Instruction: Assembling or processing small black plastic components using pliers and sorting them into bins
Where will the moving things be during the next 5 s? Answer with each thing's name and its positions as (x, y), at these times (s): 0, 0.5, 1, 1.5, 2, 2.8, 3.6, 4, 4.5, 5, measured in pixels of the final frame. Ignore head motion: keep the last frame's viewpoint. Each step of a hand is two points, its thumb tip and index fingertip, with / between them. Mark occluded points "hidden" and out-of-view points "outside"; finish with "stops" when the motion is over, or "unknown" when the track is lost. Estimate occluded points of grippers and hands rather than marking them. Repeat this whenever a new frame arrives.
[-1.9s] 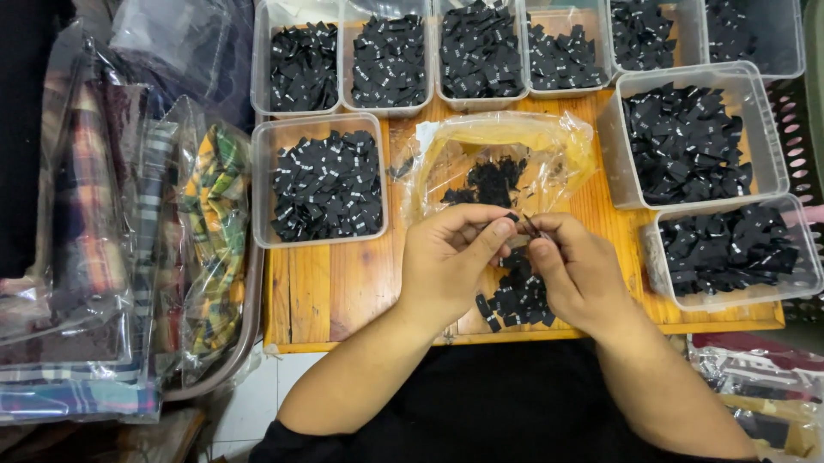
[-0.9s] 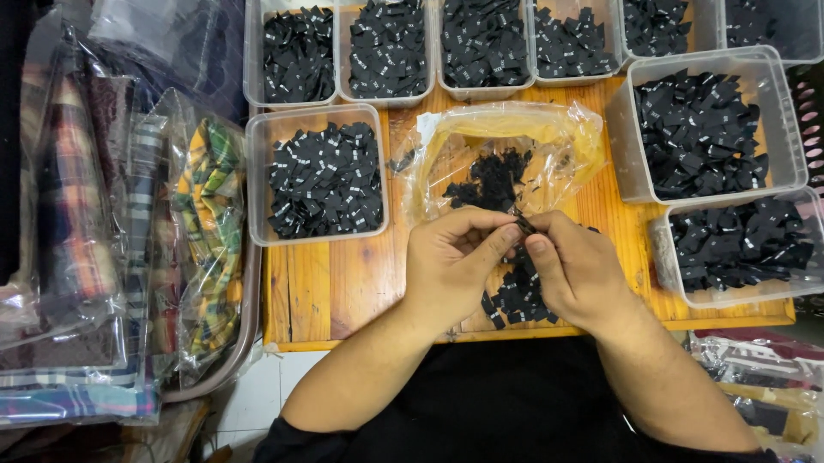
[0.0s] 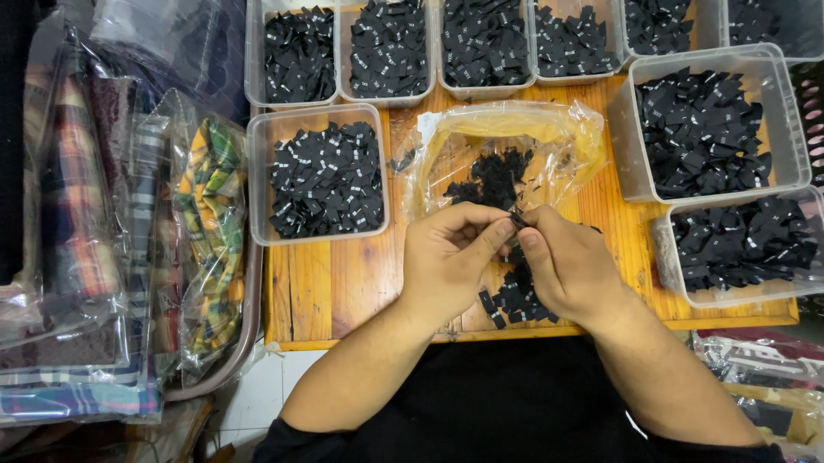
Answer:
pink-handled thread snips: (524, 226) (520, 223) (529, 220) (520, 222) (543, 219) (560, 229) (523, 231) (521, 231) stops
small black label: (514, 220) (509, 218) (512, 216) (511, 217) (498, 206) (505, 217) stops
left hand: (509, 221)/(511, 213) (506, 220)/(508, 211) (508, 218)/(509, 211) (510, 221)/(511, 213) (489, 209)/(495, 199) (497, 219)/(492, 208) (502, 226)/(490, 199) stops
right hand: (531, 231)/(518, 238) (524, 226)/(517, 239) (539, 219)/(524, 233) (528, 227)/(519, 236) (535, 219)/(541, 190) (525, 227)/(522, 213) (521, 235)/(510, 238) (523, 236)/(509, 245) stops

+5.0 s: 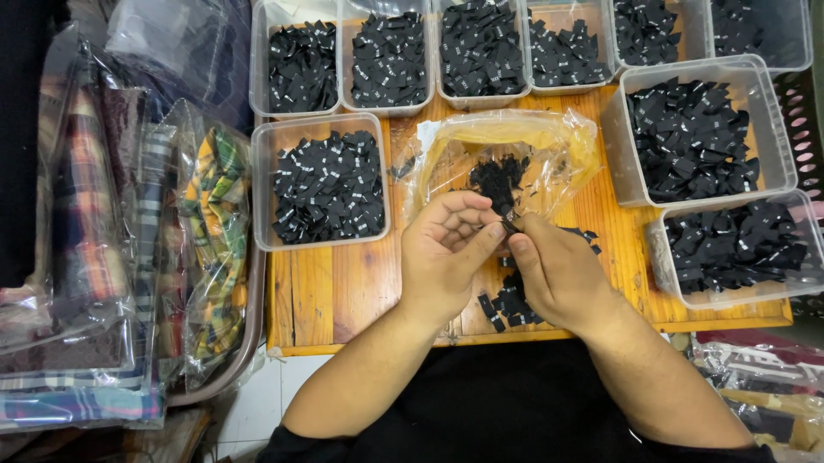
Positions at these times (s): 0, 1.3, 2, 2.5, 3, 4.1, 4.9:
pink-handled thread snips: (515, 230) (531, 222) (544, 229) (550, 235) (559, 235) (540, 268) (579, 238)
small black label: (505, 223) (490, 207) (482, 117) hidden hidden hidden hidden
small black label: hidden hidden hidden hidden hidden (531, 237) (527, 220)
left hand: (499, 227)/(487, 204) (490, 215)/(485, 196) (465, 123)/(471, 91) (458, 82)/(474, 65) (463, 55)/(490, 34) (483, 179)/(497, 177) (507, 208)/(522, 207)
right hand: (517, 237)/(509, 250) (543, 218)/(529, 251) (529, 227)/(532, 205) (540, 233)/(536, 194) (548, 233)/(545, 197) (546, 271)/(532, 252) (542, 228)/(541, 219)

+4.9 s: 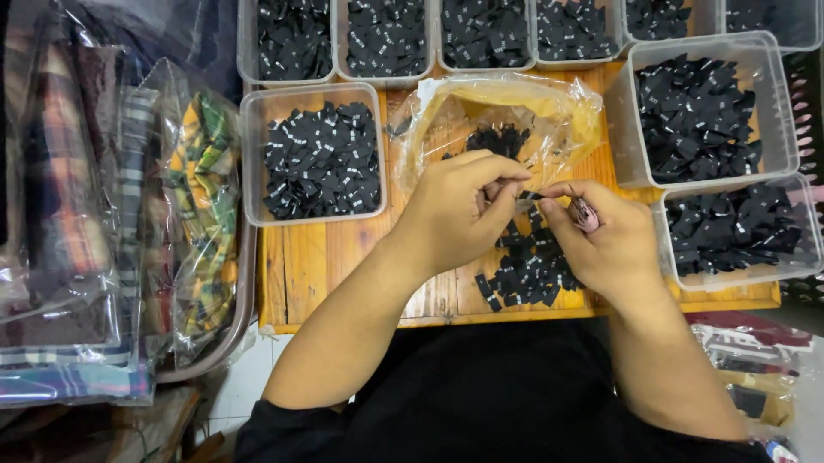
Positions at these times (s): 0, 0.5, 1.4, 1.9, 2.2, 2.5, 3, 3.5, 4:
pink-handled thread snips: (583, 215) (587, 212) (548, 209) (557, 211) (543, 220) stops
small black label: (530, 195) (534, 191) (495, 197) (503, 198) (490, 208) (491, 208) (500, 209) stops
left hand: (515, 180)/(530, 180) (377, 285)/(387, 270) (318, 333)/(311, 330) (313, 329)/(314, 328) (318, 331)/(323, 313) (328, 326)/(329, 325) (269, 326)/(271, 320) (260, 342)/(265, 324) (265, 346)/(269, 324)
right hand: (545, 204)/(545, 195) (546, 201)/(549, 192) (508, 195)/(506, 197) (516, 196)/(517, 194) (508, 207)/(507, 201) (504, 205)/(507, 202) (512, 208)/(514, 205) stops

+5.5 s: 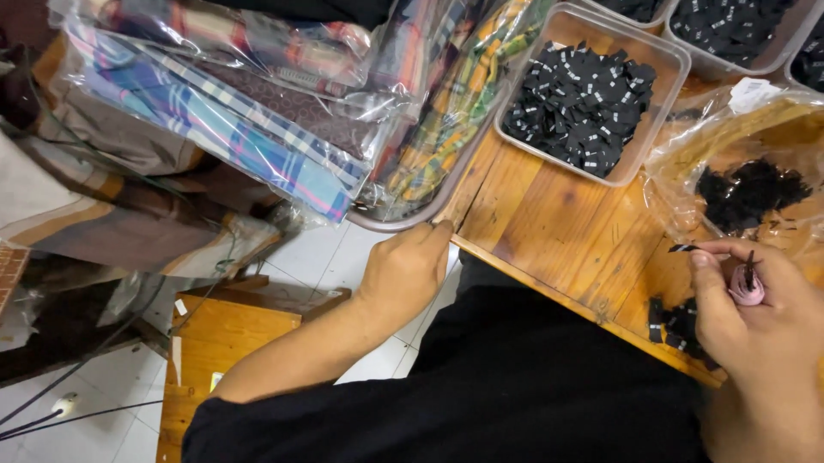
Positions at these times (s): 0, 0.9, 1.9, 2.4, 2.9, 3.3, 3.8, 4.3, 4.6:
pink-handled thread snips: (747, 284) (756, 287) outside outside outside outside outside outside outside
small black label: (682, 248) (690, 249) outside outside outside outside outside outside outside
left hand: (439, 242)/(451, 228) (438, 233)/(443, 222) outside outside outside outside outside outside outside
right hand: (703, 254)/(703, 249) (711, 254)/(715, 248) outside outside outside outside outside outside/(817, 245) outside/(819, 253)

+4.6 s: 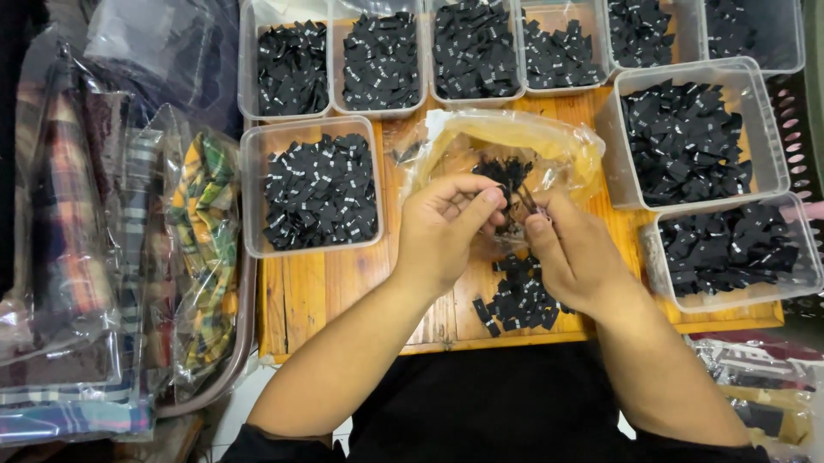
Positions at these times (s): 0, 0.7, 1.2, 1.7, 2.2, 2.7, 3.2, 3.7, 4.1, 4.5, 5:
pink-handled thread snips: (536, 212) (522, 213) (519, 211) (520, 212) (519, 211) (517, 210) (518, 204) (598, 268) (624, 287) (619, 285) (615, 291)
small black label: (501, 190) (510, 198) (510, 198) (511, 199) (509, 199) (508, 196) (508, 193) (506, 189) (499, 187) (501, 188) (511, 204)
left hand: (495, 190)/(498, 182) (503, 199)/(506, 195) (505, 200)/(508, 196) (505, 203)/(508, 199) (504, 203)/(507, 199) (500, 201)/(504, 197) (501, 196)/(504, 196) (497, 192)/(503, 189) (491, 192)/(497, 182) (496, 198)/(506, 186) (510, 217)/(510, 195)
right hand: (535, 216)/(520, 219) (526, 220)/(514, 226) (522, 217)/(512, 226) (522, 217)/(512, 229) (525, 219)/(520, 233) (521, 219)/(521, 231) (523, 205)/(526, 235) (577, 264)/(583, 253) (611, 283)/(607, 276) (605, 283)/(605, 270) (596, 288)/(598, 279)

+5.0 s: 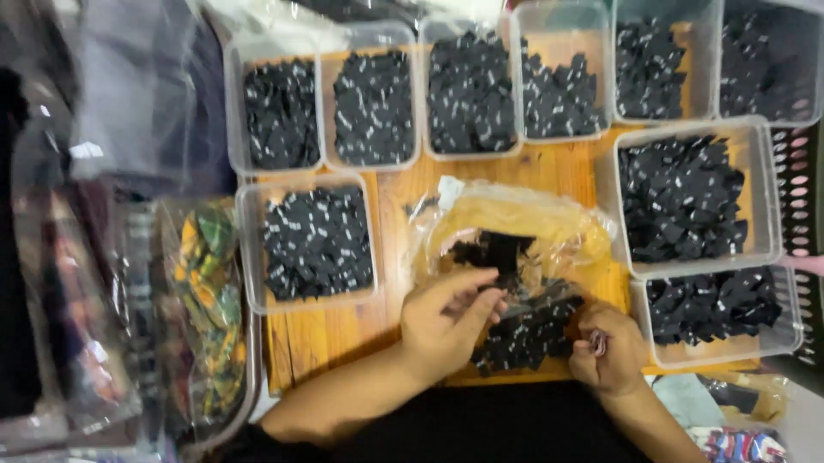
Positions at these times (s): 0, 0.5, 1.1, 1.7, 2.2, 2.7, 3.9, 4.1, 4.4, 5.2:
pink-handled thread snips: (599, 343) (569, 287) (537, 289) (535, 293) (534, 295) (532, 293) (532, 292) (530, 289) (529, 284) (580, 307)
small black label: (498, 286) (530, 268) (521, 276) (527, 281) (527, 282) (526, 282) (527, 282) (526, 280) (522, 276) (526, 284)
left hand: (497, 298)/(498, 277) (522, 271)/(525, 260) (518, 279)/(523, 275) (522, 281)/(527, 278) (522, 285)/(527, 282) (522, 284)/(526, 281) (523, 285)/(528, 287) (520, 281)/(526, 283) (517, 278)/(522, 282) (524, 290)/(526, 258)
right hand: (581, 342)/(584, 326) (581, 296)/(557, 290) (546, 297)/(530, 302) (545, 300)/(526, 302) (546, 301)/(523, 306) (546, 297)/(523, 308) (542, 294)/(522, 309) (541, 294)/(523, 307) (542, 286)/(529, 312) (548, 293)/(554, 274)

